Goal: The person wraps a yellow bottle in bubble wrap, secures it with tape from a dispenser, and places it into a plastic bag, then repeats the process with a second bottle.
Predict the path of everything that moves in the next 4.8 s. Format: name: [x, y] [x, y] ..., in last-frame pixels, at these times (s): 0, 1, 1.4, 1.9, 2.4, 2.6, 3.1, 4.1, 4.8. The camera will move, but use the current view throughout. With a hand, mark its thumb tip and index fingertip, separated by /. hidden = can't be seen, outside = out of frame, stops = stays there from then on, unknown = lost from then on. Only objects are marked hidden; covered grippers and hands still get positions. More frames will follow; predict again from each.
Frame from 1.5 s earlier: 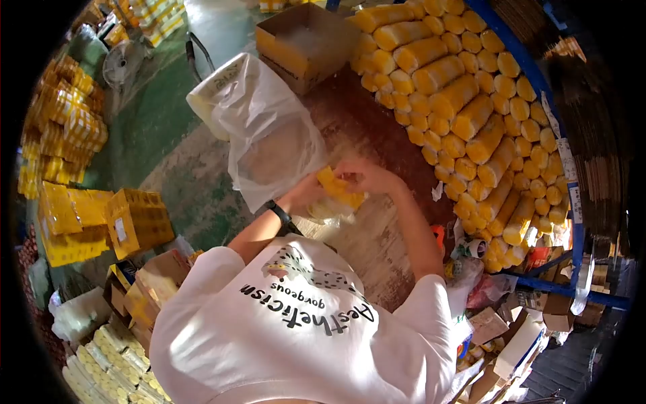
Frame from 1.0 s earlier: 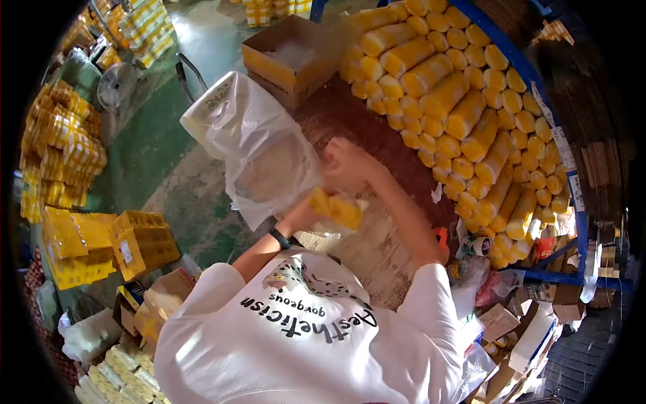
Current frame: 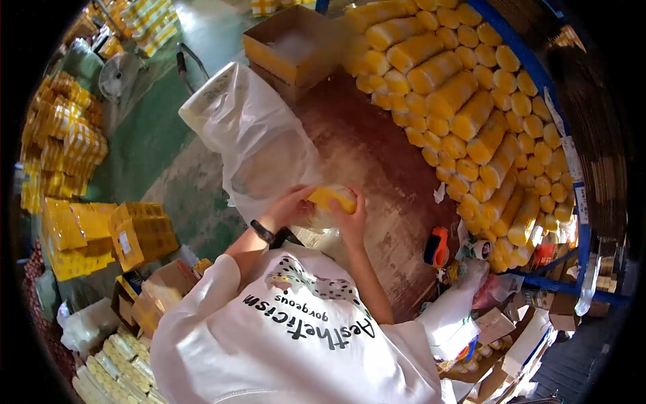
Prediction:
bubble-wrapped bottle with yellow tape: [329, 204] [337, 208] [350, 217] [346, 210] [344, 208] [341, 218] [349, 207] [359, 215] [363, 221]
orange and blue tape dispenser: [437, 247] [437, 247] [437, 247] [439, 240] [398, 269] [397, 270] [392, 273] [384, 260] [373, 240]
left hand: [307, 188]/[315, 191] [333, 190]/[331, 170] [355, 217]/[360, 194] [366, 207]/[378, 186] [372, 190]/[375, 165] [362, 210]/[370, 194] [361, 232]/[358, 232] [367, 206]/[369, 201] [360, 227]/[366, 209]
right hand: [332, 200]/[347, 187] [358, 199]/[349, 196] [418, 243]/[430, 242] [436, 250]/[433, 245] [404, 278]/[400, 263] [401, 279]/[396, 266] [394, 278]/[388, 270] [351, 232]/[362, 222] [368, 245]/[378, 246]

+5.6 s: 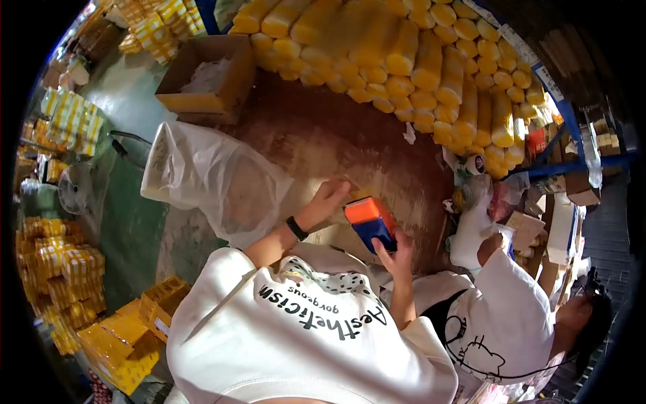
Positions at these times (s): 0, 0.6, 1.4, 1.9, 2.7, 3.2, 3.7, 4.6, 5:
bubble-wrapped bottle with yellow tape: [348, 201] [352, 215] [366, 221] [374, 218] [363, 177] [363, 181] [362, 187] stops
orange and blue tape dispenser: [371, 224] [380, 243] [392, 265] [388, 259] [383, 211] [399, 204] [401, 208] [386, 235] [384, 234]
left hand: [350, 192]/[353, 194] [359, 183]/[363, 183] [370, 201]/[366, 205] [359, 224]/[393, 203] [356, 194]/[361, 163] [373, 195]/[361, 173] [367, 191]/[360, 179] [364, 200]/[377, 187] [363, 203]/[376, 182]
right hand: [374, 240]/[386, 230] [389, 250]/[387, 255] [407, 265]/[399, 270] [404, 256]/[396, 263] [397, 214]/[389, 217] [420, 198]/[408, 202] [414, 215]/[407, 214] [400, 243]/[391, 238] [388, 245]/[384, 236]

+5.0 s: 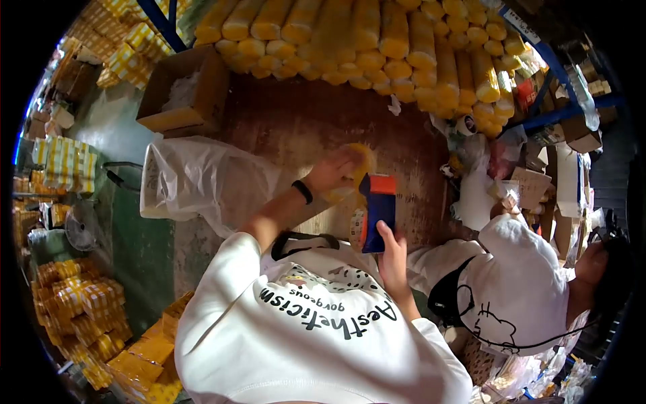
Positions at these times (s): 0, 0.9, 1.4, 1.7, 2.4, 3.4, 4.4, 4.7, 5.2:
bubble-wrapped bottle with yellow tape: [351, 172] [329, 151] [321, 160] [322, 168] [319, 160] [294, 168] [317, 177] [318, 175] [337, 189]
orange and blue tape dispenser: [376, 212] [335, 215] [343, 214] [355, 227] [355, 216] [342, 223] [351, 234] [345, 229] [363, 198]
left hand: [353, 184]/[362, 161] [331, 135]/[332, 113] [319, 130]/[314, 121] [320, 133]/[312, 124] [336, 194]/[359, 188] [277, 159]/[285, 128] [319, 185]/[337, 181] [332, 203]/[350, 202] [337, 210]/[356, 172]
right hand: [382, 223]/[378, 214] [334, 220]/[334, 221] [344, 221]/[358, 227] [356, 234]/[366, 241] [355, 221]/[366, 229] [344, 229]/[351, 231] [352, 240]/[357, 245] [344, 238]/[351, 238] [368, 207]/[375, 214]

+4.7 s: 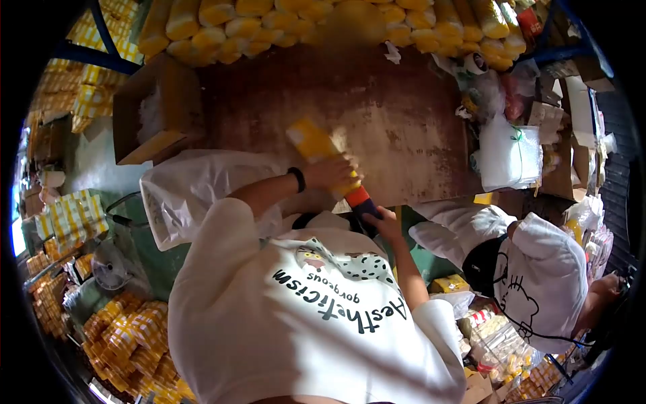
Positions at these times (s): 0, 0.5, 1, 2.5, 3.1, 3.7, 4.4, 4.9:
bubble-wrapped bottle with yellow tape: [321, 155] [345, 172] [343, 148] [348, 146] [319, 137] [317, 140] [329, 146] [323, 136]
orange and blue tape dispenser: [363, 208] [375, 185] [402, 196] [385, 177] [418, 140] [414, 144] stops
left hand: [344, 180]/[363, 176] [351, 195]/[362, 149] [338, 168]/[343, 123] [362, 131]/[355, 110] [313, 113]/[306, 103] [312, 123]/[303, 108] [335, 127]/[322, 109] [337, 141]/[311, 127]
right hand: [365, 216]/[372, 212] [384, 191]/[394, 193] [407, 202]/[415, 201] [354, 172]/[362, 170] [397, 141]/[405, 127] [344, 150]/[345, 148] [357, 165]/[365, 166] [348, 172]/[353, 165]

